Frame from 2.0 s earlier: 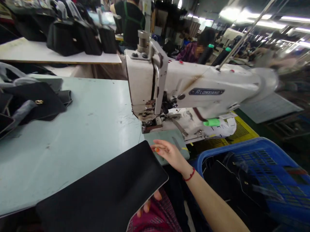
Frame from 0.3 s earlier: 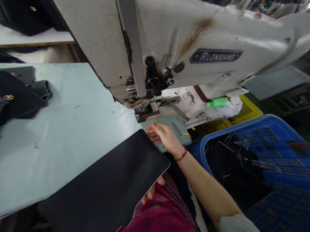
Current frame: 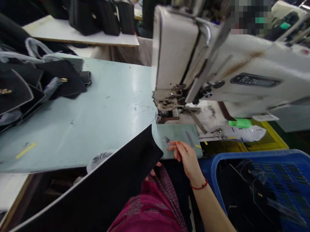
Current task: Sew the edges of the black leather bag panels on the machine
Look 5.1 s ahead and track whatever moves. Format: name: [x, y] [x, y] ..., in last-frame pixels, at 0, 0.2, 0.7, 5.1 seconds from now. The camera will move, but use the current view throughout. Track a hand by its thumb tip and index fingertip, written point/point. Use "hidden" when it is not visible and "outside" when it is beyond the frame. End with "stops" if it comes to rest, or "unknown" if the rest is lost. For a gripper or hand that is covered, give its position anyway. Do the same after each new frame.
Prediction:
black leather bag panel with wrapped handle: hidden [140, 183] [140, 101] [139, 97]
right hand: [177, 142]/[170, 145] [164, 159]/[153, 160] [125, 120]/[130, 114] unknown

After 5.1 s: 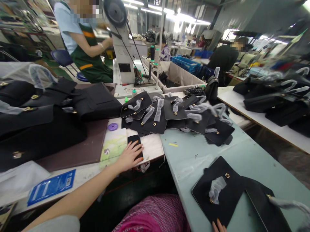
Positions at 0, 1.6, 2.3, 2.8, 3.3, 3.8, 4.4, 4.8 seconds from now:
black leather bag panel with wrapped handle: hidden [217, 193] [222, 212] outside outside outside [210, 231] [213, 224]
left hand: [141, 159]/[145, 149] [184, 204]/[189, 191] [217, 214]/[216, 211] outside/[207, 227] outside outside outside outside

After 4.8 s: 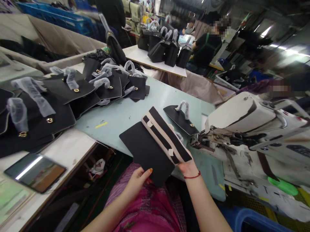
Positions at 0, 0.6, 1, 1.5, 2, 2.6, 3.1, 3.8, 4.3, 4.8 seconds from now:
black leather bag panel with wrapped handle: [155, 147] [153, 143] [144, 151] [144, 153] [153, 156] [174, 131] [180, 131] [183, 129] [180, 132] [177, 132]
left hand: [153, 169]/[152, 175] [152, 165]/[153, 165] [136, 164]/[148, 162] [147, 170]/[142, 160] [154, 178]/[160, 173] [184, 143]/[179, 142] [190, 133]/[186, 132] [190, 137]/[187, 138] stops
right hand: [178, 144]/[174, 146] [178, 138]/[175, 139] [159, 166]/[159, 155] [180, 166]/[171, 173] [177, 182]/[172, 193] [195, 158]/[186, 163] [200, 144]/[193, 154] [200, 144]/[193, 152] [200, 144]/[191, 152] [199, 142]/[189, 148]

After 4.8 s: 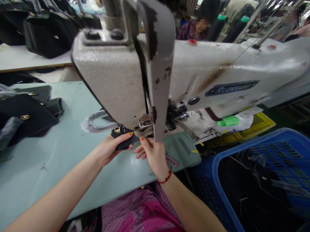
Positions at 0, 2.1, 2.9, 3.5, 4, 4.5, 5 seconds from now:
black leather bag panel with wrapped handle: [123, 115] [123, 115] [120, 112] [119, 109] hidden hidden hidden
black leather bag panel with wrapped handle: [122, 136] [113, 154] [107, 158] [107, 158] [107, 158] [105, 159] [102, 157]
pink thread snips: [171, 160] [171, 160] [172, 159] [130, 134] [173, 155] [177, 158] [177, 158]
left hand: [132, 136]/[133, 134] [160, 172]/[162, 159] unknown
right hand: [141, 137]/[137, 150] [165, 147]/[162, 146] [168, 161]/[170, 155] [134, 138]/[136, 141] [176, 159]/[174, 154] [147, 147]/[151, 156] [146, 148]/[155, 157]

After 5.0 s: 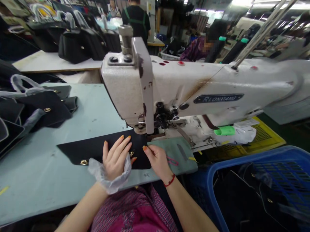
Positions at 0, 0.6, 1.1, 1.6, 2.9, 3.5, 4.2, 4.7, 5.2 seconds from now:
black leather bag panel with wrapped handle: [104, 150] [107, 158] [110, 150] [112, 152] [105, 149] [103, 150] [109, 147] [113, 146] [112, 145]
left hand: [132, 153]/[133, 142] [125, 157]/[130, 150] [125, 150]/[128, 144] unknown
right hand: [144, 147]/[151, 157] [145, 146]/[153, 155] [144, 146]/[151, 157] [144, 154]/[143, 164] [144, 156]/[144, 169] [144, 152]/[145, 166] [142, 139]/[144, 151] [141, 137]/[143, 149] [143, 138]/[141, 147]

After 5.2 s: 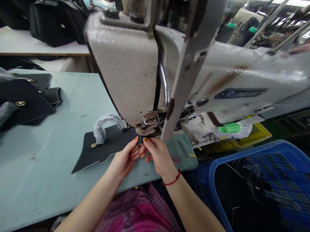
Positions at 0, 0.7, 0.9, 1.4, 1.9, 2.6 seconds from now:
black leather bag panel with wrapped handle: [108, 146] [105, 149] [104, 148] [100, 146] [100, 148] [114, 167]
left hand: [138, 138]/[132, 153] [141, 139]/[134, 152] [140, 138]/[134, 150] [139, 134]/[133, 145] [138, 132]/[134, 144] [138, 135]/[146, 143]
right hand: [144, 138]/[142, 148] [148, 155]/[143, 158] [149, 162]/[144, 163] [148, 164]/[144, 164] stops

